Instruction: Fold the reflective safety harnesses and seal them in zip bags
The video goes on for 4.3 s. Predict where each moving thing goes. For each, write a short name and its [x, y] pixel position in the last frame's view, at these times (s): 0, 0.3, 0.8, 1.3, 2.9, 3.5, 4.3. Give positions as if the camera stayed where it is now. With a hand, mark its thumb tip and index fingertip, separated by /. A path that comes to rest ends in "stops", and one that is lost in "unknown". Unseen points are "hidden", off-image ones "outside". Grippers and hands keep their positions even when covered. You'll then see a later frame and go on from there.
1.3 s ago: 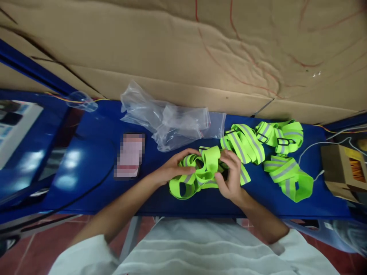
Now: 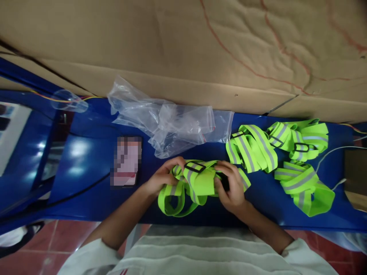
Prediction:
neon green reflective safety harness: [197, 182] [201, 177] [205, 178] [205, 187] [249, 177] [219, 162] [208, 168]
left hand: [178, 185]/[182, 172] [191, 176]/[192, 154] [189, 170]/[193, 156] [205, 202]/[209, 183] [157, 202]/[155, 186] [227, 174]/[236, 169] [219, 195]/[225, 187]
right hand: [218, 179]/[216, 167] [219, 173]/[218, 161] [227, 174]/[229, 161] [223, 179]/[215, 175] outside [245, 182]/[239, 167] [225, 199]/[224, 179]

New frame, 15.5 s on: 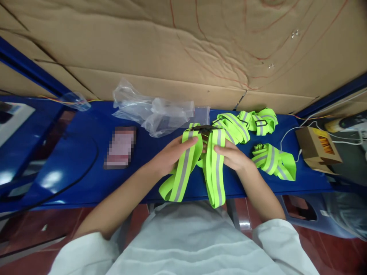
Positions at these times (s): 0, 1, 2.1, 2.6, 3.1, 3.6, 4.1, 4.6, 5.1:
neon green reflective safety harness: [198, 159] [191, 162] [199, 160] [199, 164] [198, 165] [196, 163] [196, 161] [194, 153] [202, 153]
left hand: [202, 136]/[202, 139] [186, 162]/[194, 146] [212, 165]/[208, 160] [208, 163]/[208, 149] [197, 152]/[203, 156] [194, 150]/[198, 151] [195, 157]/[200, 158] [190, 141]/[179, 151] [196, 152]/[192, 145]
right hand: [210, 146]/[202, 141] [213, 144]/[206, 151] [212, 140]/[202, 149] [198, 153]/[197, 152] [195, 158]/[194, 155] [204, 147]/[195, 155] [212, 140]/[201, 144] [207, 150]/[203, 148] [212, 144]/[212, 139]

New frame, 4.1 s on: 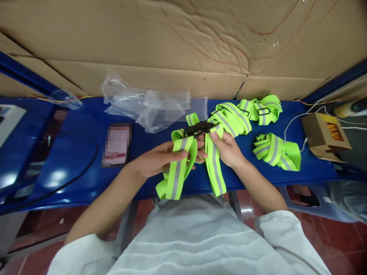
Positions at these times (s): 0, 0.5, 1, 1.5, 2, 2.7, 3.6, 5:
neon green reflective safety harness: [193, 156] [191, 148] [200, 148] [195, 148] [191, 148] [194, 149] [192, 161] [188, 164]
left hand: [191, 152]/[197, 152] [186, 135]/[175, 146] [192, 147]/[189, 139] [196, 138]/[192, 128] [195, 134]/[194, 132] [198, 139]/[202, 136] [206, 160]/[207, 147] [209, 169]/[210, 162]
right hand: [210, 132]/[198, 138] [203, 144]/[200, 142] [210, 137]/[210, 132] [199, 141]/[200, 142] [199, 138]/[196, 144] [206, 132]/[200, 136] [195, 147]/[188, 132] [197, 167]/[188, 140]

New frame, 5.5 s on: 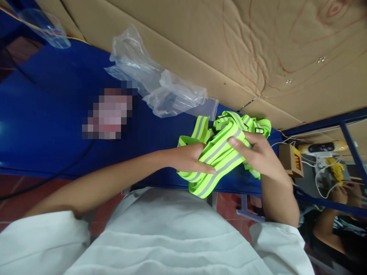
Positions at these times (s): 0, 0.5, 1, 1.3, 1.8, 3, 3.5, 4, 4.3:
neon green reflective safety harness: [213, 157] [218, 159] [217, 150] [210, 156] [202, 153] [225, 148] [226, 147] [217, 147] [216, 149]
left hand: [218, 175]/[221, 170] [212, 186]/[215, 180] [220, 170]/[220, 163] [215, 168]/[214, 165] [213, 159]/[211, 154] [225, 148]/[226, 164] [219, 162]/[215, 161] [224, 166]/[226, 164] [225, 150]/[225, 164]
right hand: [228, 141]/[226, 146] [233, 136]/[229, 148] [232, 128]/[235, 141] [218, 133]/[211, 133] [205, 146]/[201, 130] [240, 129]/[234, 128] [236, 139]/[231, 126] [222, 139]/[219, 122] [223, 142]/[221, 124]

